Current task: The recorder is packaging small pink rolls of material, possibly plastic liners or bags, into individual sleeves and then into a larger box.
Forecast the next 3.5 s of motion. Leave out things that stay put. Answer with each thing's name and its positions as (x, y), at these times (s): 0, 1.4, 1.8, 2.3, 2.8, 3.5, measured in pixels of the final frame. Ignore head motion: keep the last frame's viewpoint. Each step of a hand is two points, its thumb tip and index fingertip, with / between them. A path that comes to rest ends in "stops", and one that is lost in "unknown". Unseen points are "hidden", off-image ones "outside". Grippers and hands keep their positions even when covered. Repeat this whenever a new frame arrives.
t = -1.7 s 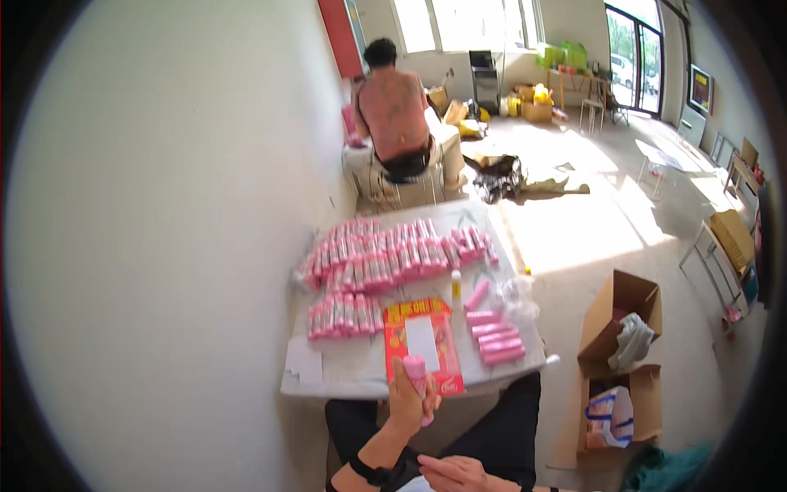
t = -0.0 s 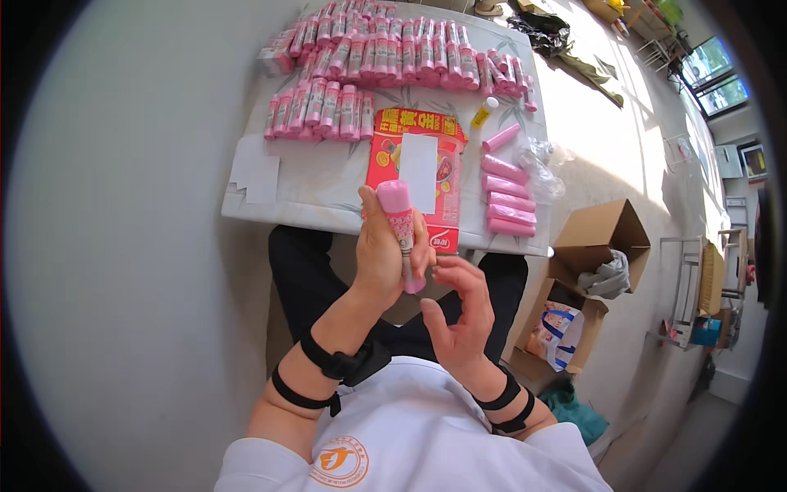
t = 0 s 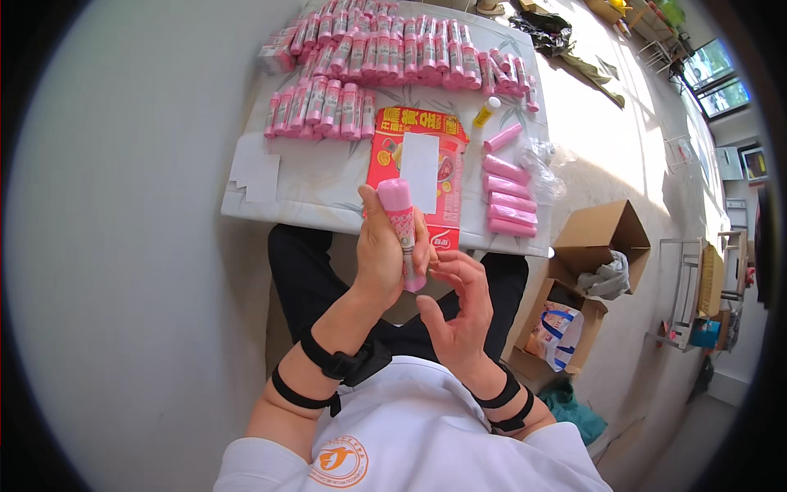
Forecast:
pink bag roll with label: (402, 231) (406, 235) (389, 273) (403, 287) (448, 318) (438, 334)
left hand: (361, 188)/(418, 233) (390, 211)/(421, 192) (360, 252)/(422, 238) (370, 271)/(429, 269) (438, 363)/(420, 300) (411, 362)/(397, 309)
right hand: (420, 298)/(443, 272) (467, 261)/(419, 260) (480, 276)/(466, 268) (464, 291)/(456, 267) (497, 295)/(469, 279) (447, 351)/(471, 305)

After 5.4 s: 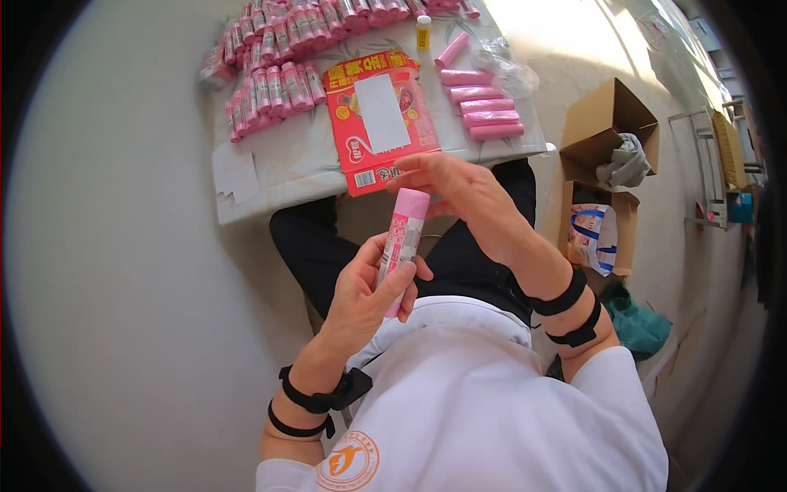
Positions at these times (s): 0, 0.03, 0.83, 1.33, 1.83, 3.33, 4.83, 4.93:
pink bag roll with label: (400, 248) (401, 251) (387, 217) (392, 229) (391, 234) (316, 191) (277, 143) (291, 140)
left hand: (415, 269)/(415, 244) (416, 270)/(417, 245) (364, 233)/(359, 177) (366, 247)/(362, 186) (381, 260)/(372, 194) (302, 176)/(327, 177) (252, 117)/(304, 128) (249, 133)/(307, 142)
right hand: (427, 161)/(402, 179) (436, 153)/(405, 175) (434, 242)/(447, 200) (444, 247)/(451, 204) (441, 218)/(425, 226) (323, 229)/(332, 206) (267, 98)/(279, 90) (282, 107)/(294, 106)

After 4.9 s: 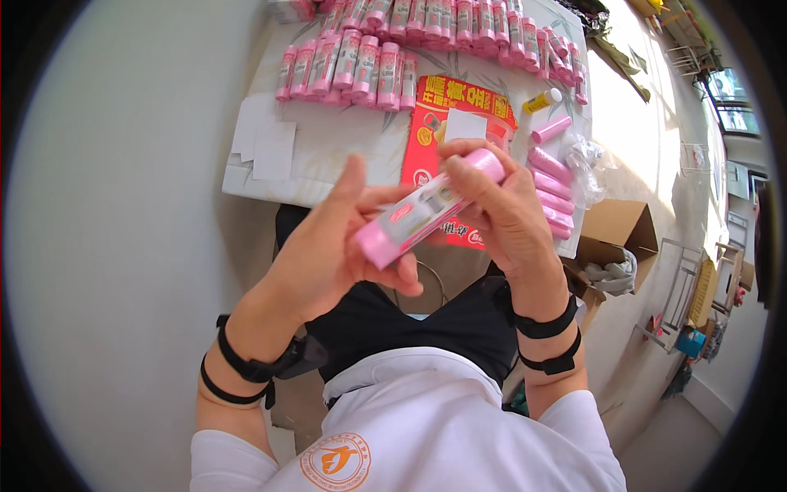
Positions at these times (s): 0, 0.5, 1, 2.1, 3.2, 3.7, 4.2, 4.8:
pink bag roll with label: (429, 209) (449, 251) (440, 259) (446, 304) (458, 359) (457, 347) (444, 331) (445, 348)
left hand: (378, 166)/(441, 216) (379, 280)/(396, 229) (381, 293)/(392, 241) (372, 322)/(383, 264) (400, 372)/(400, 332) (427, 376)/(416, 329) (394, 345)/(406, 310) (400, 363)/(394, 319)
right hand: (446, 164)/(436, 149) (483, 218)/(488, 194) (469, 234)/(482, 203) (489, 318)/(499, 260) (487, 371)/(504, 319) (500, 343)/(490, 312) (483, 332)/(481, 294) (473, 371)/(495, 313)

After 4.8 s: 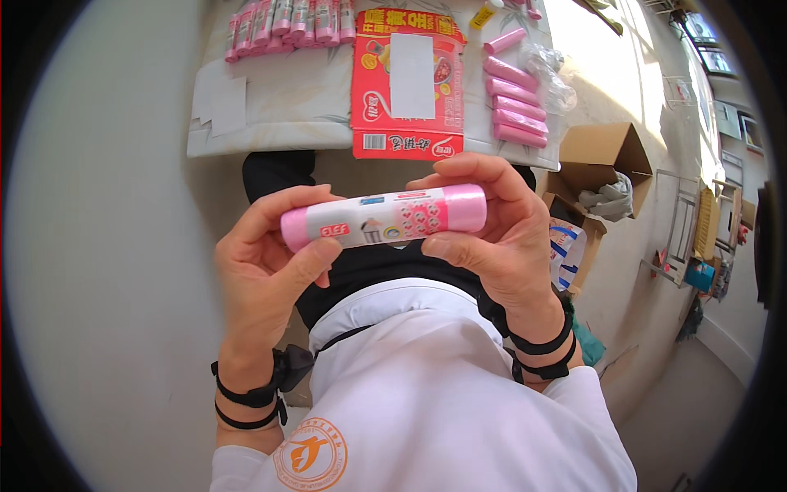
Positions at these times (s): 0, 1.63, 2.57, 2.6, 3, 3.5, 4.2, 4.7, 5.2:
pink bag roll with label: (384, 218) (375, 220) (314, 81) (310, 74) (307, 65) (248, 21) (264, 16) stops
plain pink bag roll: (504, 41) (504, 41) (504, 41) (504, 41) (504, 41) (504, 41) (504, 41) (502, 45) (499, 99)
left hand: (335, 245)/(323, 194) (346, 263)/(322, 191) (273, 110)/(278, 90) (263, 104)/(272, 84) (288, 96)/(293, 81) (249, 35)/(241, 39) (299, 105)/(302, 134) (339, 143)/(344, 169) (448, 91)/(461, 89)
right hand: (426, 245)/(437, 167) (441, 212)/(430, 177) (353, 96)/(361, 64) (350, 88)/(358, 55) (335, 73)/(338, 42) (356, 114)/(353, 103) (473, 94)/(471, 91) (502, 46)/(500, 41) (513, 103)/(488, 95)

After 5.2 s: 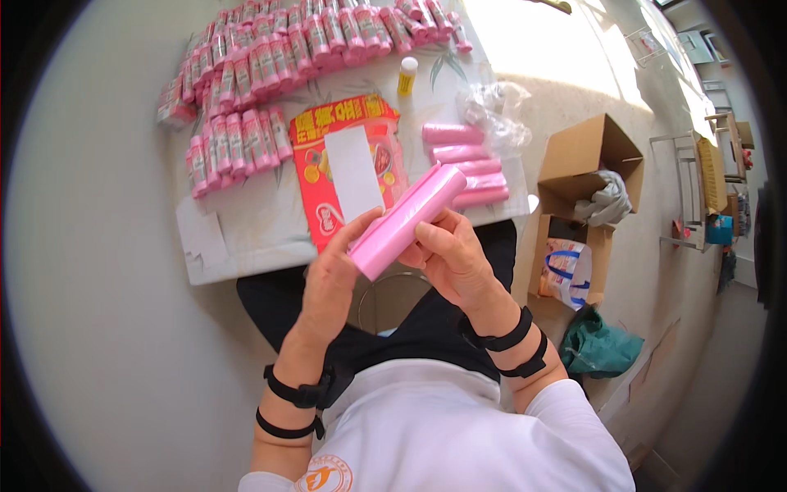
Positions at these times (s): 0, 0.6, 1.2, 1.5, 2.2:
plain pink bag roll: (407, 221) (446, 399) (414, 320) (406, 339) (376, 330)
left hand: (346, 246)/(375, 214) (420, 409)/(437, 340) (395, 313)/(388, 297) (388, 322)/(395, 297) (380, 334)/(369, 303)
right hand: (421, 221)/(400, 213) (469, 392)/(422, 396) (435, 331)/(431, 300) (432, 336)/(425, 315) (425, 319)/(411, 314)

